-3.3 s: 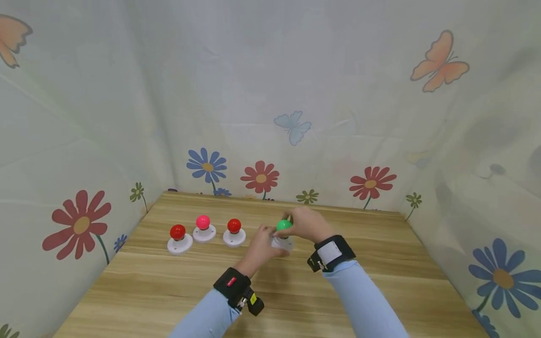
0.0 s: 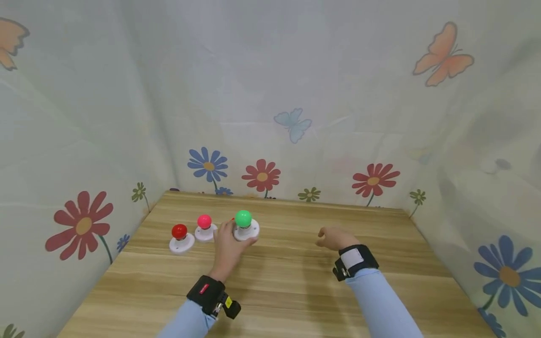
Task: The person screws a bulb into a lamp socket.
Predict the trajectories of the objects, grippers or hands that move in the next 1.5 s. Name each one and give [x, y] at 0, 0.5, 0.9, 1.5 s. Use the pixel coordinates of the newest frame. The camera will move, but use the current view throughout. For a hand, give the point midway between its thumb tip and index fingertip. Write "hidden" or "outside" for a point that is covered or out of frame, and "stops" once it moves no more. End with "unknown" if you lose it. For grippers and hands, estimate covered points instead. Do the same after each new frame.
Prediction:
green light bulb: [243, 219] [211, 240] [212, 241] hidden
white lamp socket: [246, 231] [216, 248] [216, 251] hidden
left hand: [253, 229] [222, 244] [220, 248] unknown

